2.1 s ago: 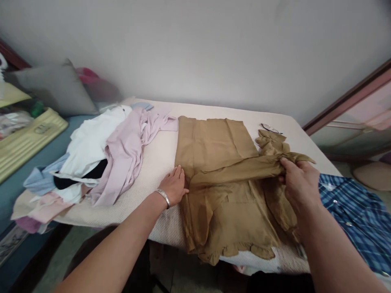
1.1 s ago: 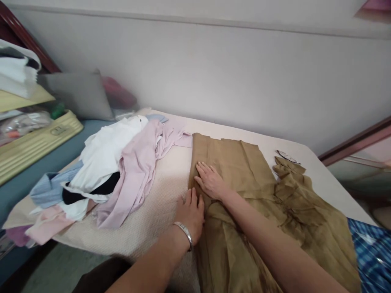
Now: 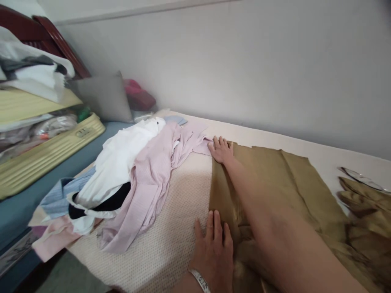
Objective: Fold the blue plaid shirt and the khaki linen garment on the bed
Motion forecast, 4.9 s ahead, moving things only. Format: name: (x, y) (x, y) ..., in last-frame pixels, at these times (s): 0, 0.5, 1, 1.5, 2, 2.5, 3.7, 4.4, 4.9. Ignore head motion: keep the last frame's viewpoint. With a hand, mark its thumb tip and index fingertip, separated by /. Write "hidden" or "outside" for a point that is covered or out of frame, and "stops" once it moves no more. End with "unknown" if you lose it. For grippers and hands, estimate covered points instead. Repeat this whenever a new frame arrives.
khaki linen blouse: (292, 218) (298, 228) (294, 223) (302, 261) (287, 248) (317, 289) (313, 279) (304, 275) (314, 277)
left hand: (230, 253)/(229, 226) (230, 248)/(228, 226) (232, 252)/(228, 226) (226, 260)/(228, 226) outside outside outside outside (253, 292)/(257, 269)
right hand: (210, 144)/(216, 137) (208, 159)/(212, 151) (206, 150)/(213, 143) outside/(307, 271) outside outside outside unknown

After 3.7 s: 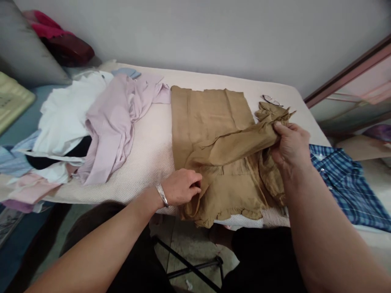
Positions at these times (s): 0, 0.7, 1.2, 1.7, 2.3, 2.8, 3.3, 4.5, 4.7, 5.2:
khaki linen blouse: (220, 150) (216, 149) (221, 149) (218, 148) (223, 150) (221, 147) (216, 151) (215, 141) (219, 150) (228, 148)
left hand: (201, 191)/(197, 191) (192, 198)/(192, 201) (193, 169)/(197, 160) (209, 177)/(197, 155) (187, 155)/(191, 149) (195, 149)/(195, 153) unknown

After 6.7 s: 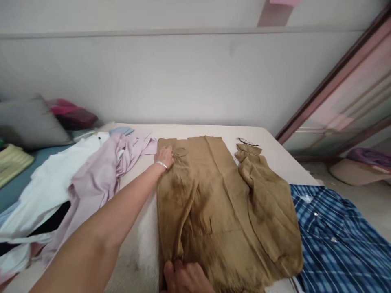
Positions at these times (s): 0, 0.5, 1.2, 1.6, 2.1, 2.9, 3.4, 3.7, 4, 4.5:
left hand: (171, 156)/(171, 152) (173, 150)/(172, 149) (191, 172)/(193, 172) (187, 167)/(189, 165) (185, 165)/(180, 159) (192, 200)/(194, 184) (187, 228)/(188, 207) (188, 228)/(189, 206) (188, 228)/(189, 206) (177, 208)/(169, 191)

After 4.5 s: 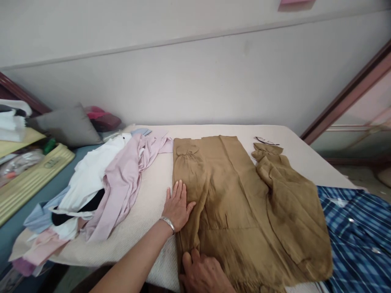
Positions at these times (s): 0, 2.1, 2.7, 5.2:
khaki linen blouse: (231, 203) (226, 200) (225, 203) (216, 205)
left hand: (193, 202)/(185, 186) (186, 158)/(181, 153) (192, 166)/(186, 157) (217, 149)/(214, 145)

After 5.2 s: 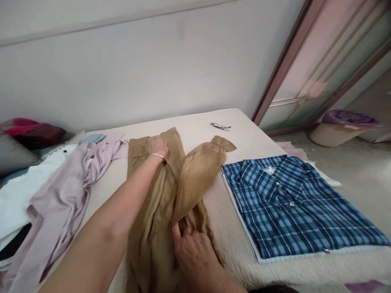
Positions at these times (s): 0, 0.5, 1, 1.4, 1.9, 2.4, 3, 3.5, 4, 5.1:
khaki linen blouse: (168, 203) (163, 189) (166, 203) (163, 205) (162, 204) (161, 203) (161, 201) (161, 199) (162, 201) (165, 199)
left hand: (169, 145)/(166, 142) (221, 167)/(220, 158) (157, 138)/(160, 138) (127, 186)/(130, 186) (135, 192)/(133, 193) stops
right hand: (185, 244)/(176, 222) (181, 251)/(176, 228) (186, 254)/(176, 227) (189, 218)/(197, 214) (199, 197)/(202, 198) (201, 221)/(205, 223) (203, 229)/(209, 233) (205, 225)/(215, 235) (197, 194)/(207, 203) (182, 157)/(192, 161)

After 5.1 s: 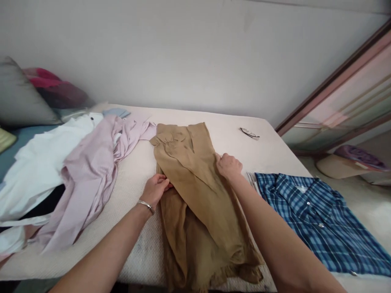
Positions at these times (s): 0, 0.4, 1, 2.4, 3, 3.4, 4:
khaki linen blouse: (195, 191) (196, 193) (191, 183) (195, 187) (195, 187) (194, 192) (191, 189)
right hand: (216, 155)/(223, 160) (212, 146)/(217, 149) (191, 129)/(194, 129) (207, 133)/(211, 134) (199, 132)/(205, 128) (215, 172)/(214, 160) (249, 242)/(256, 250)

